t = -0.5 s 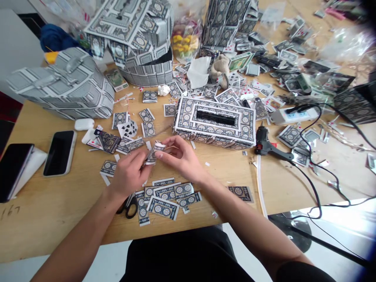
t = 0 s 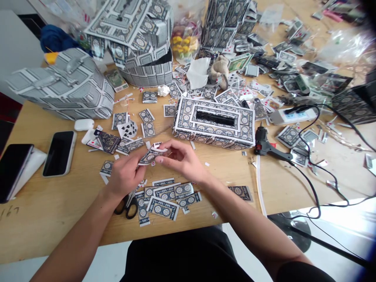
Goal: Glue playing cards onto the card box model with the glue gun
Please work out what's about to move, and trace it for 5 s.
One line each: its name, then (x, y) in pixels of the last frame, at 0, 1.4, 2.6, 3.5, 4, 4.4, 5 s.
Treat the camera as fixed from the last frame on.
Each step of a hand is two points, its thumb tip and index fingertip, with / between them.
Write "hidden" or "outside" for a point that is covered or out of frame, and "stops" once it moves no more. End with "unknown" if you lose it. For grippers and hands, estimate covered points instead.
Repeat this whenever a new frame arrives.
folded red-suit playing card piece: (154, 154) (156, 157) (156, 157) (164, 155) (161, 148) (157, 144) (156, 145)
hearts playing card piece: (147, 157) (149, 159) (146, 150) (143, 147) (142, 156) stops
left hand: (145, 158)/(152, 151) (143, 158)/(153, 154) (145, 155)/(143, 161) (137, 152)/(137, 160) (150, 160)/(147, 161) (150, 158)/(148, 165) (152, 158)/(147, 165)
right hand: (154, 164)/(159, 153) (152, 169)/(157, 163) (155, 165)/(163, 170) (160, 159)/(166, 151) (160, 155)/(160, 154) (153, 165)/(155, 158) (158, 163)/(150, 161)

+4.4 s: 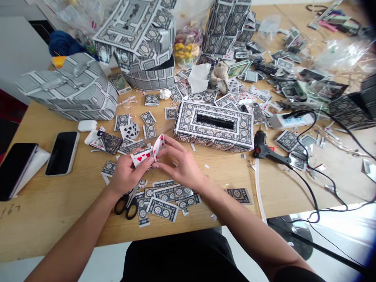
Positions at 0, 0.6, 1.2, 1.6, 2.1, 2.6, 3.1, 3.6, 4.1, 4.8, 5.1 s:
folded red-suit playing card piece: (159, 146) (158, 147) (158, 148) (158, 148) (159, 143) (156, 152) (160, 156) (163, 156) (162, 155) (165, 147) (166, 149)
hearts playing card piece: (142, 158) (144, 159) (143, 158) (143, 157) (136, 148) (140, 152) (145, 155) (151, 159) stops
left hand: (151, 159)/(150, 166) (153, 159)/(148, 166) (153, 158)/(148, 167) (152, 158)/(148, 166) (146, 150)/(138, 139) (156, 163)/(154, 141) (160, 164)/(160, 145) (158, 163)/(152, 162) (157, 160)/(154, 157) (141, 147)/(142, 142) (144, 146)/(144, 134)
right hand: (154, 166)/(156, 159) (159, 164)/(151, 162) (159, 161)/(157, 163) (160, 160)/(159, 163) (164, 149)/(166, 154) (161, 156)/(164, 162) (165, 145)/(174, 160) (167, 144)/(170, 154) (162, 148)/(167, 153) (169, 143)/(168, 143) (167, 147)/(166, 142)

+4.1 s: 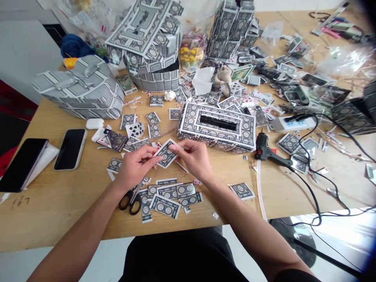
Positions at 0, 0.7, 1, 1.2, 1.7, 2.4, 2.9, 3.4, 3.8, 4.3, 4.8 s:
folded red-suit playing card piece: (166, 154) (169, 146) (170, 148) (168, 150) (172, 149) (170, 149) (169, 152) (164, 150) (160, 152) (161, 156) (162, 155)
black-suit playing card piece: (136, 132) (136, 132) (136, 129) (134, 125) (152, 147) (153, 150) (156, 153) (156, 155) (152, 157) (156, 159) (157, 157)
left hand: (161, 158)/(158, 155) (146, 145)/(147, 141) (149, 145)/(148, 133) (136, 139)/(135, 128) (155, 152)/(149, 138) (155, 154)/(152, 141) (152, 154)/(156, 148) (157, 153)/(144, 137) (157, 156)/(153, 157) (152, 154)/(150, 157) (156, 155)/(150, 141)
right hand: (167, 146)/(171, 152) (173, 141)/(172, 142) (171, 145)/(170, 141) (167, 149)/(172, 140) (171, 147)/(173, 138) (167, 149)/(173, 144) (169, 152)/(170, 156) (163, 160)/(169, 149) (160, 158)/(163, 152) (163, 153)/(163, 147) (162, 155)/(161, 147)

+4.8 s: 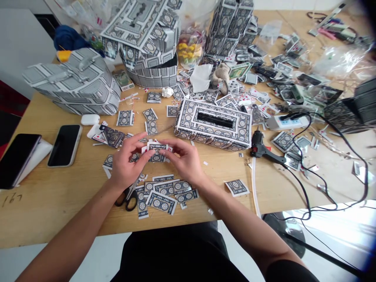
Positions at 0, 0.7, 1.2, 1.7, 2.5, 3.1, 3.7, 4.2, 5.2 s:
left hand: (153, 152)/(147, 137) (147, 149)/(147, 150) (149, 146)/(146, 149) (152, 151)/(148, 143) (158, 160)/(159, 146) (159, 156)/(150, 151) (156, 154)/(149, 148) (153, 150)/(148, 138) (162, 164)/(162, 140)
right hand: (159, 151)/(158, 143) (155, 154)/(162, 142) (159, 152)/(163, 144) (160, 152)/(162, 147) (163, 145)/(160, 146) (159, 152)/(158, 149) (160, 152)/(167, 148) (160, 148)/(165, 149) (161, 147)/(166, 153)

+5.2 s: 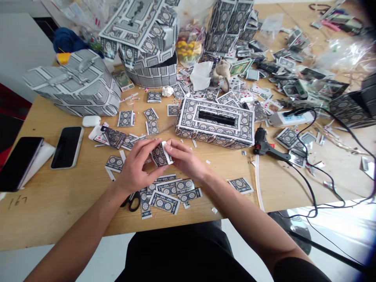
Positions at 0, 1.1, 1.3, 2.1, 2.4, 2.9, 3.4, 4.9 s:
folded red-suit playing card piece: (163, 154) (160, 153) (160, 157) (165, 151) (162, 154) (162, 155) (162, 145) (158, 150)
black-suit playing card piece: (160, 155) (153, 154) (157, 159) (163, 153) (161, 156) (160, 157) (159, 147) (155, 151)
left hand: (164, 164)/(164, 139) (159, 162)/(158, 144) (156, 158)/(160, 145) (154, 152)/(156, 144) (155, 154)/(156, 146) (148, 149)/(153, 146) (154, 153)/(157, 152) (153, 147)/(153, 154)
right hand: (163, 147)/(168, 153) (163, 146)/(162, 150) (159, 153)/(162, 153) (167, 144)/(170, 149) (165, 145)/(167, 150) (168, 148)/(163, 146) (166, 146)/(167, 141) (161, 163)/(157, 141)

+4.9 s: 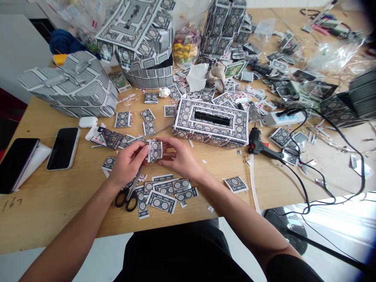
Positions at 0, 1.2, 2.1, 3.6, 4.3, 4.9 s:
folded red-suit playing card piece: (155, 150) (157, 149) (156, 152) (160, 150) (157, 158) (156, 150)
black-suit playing card piece: (152, 151) (155, 150) (153, 153) (156, 152) (155, 159) (154, 152)
left hand: (150, 148)/(150, 154) (151, 149)/(154, 150) (150, 150)/(149, 155) (154, 154)/(153, 155) (150, 148)/(147, 158) (161, 160)/(157, 142)
right hand: (157, 163)/(154, 141) (162, 156)/(153, 138) (156, 155)/(149, 141) (163, 147)/(158, 144) (154, 149)/(168, 159) (153, 157)/(163, 155)

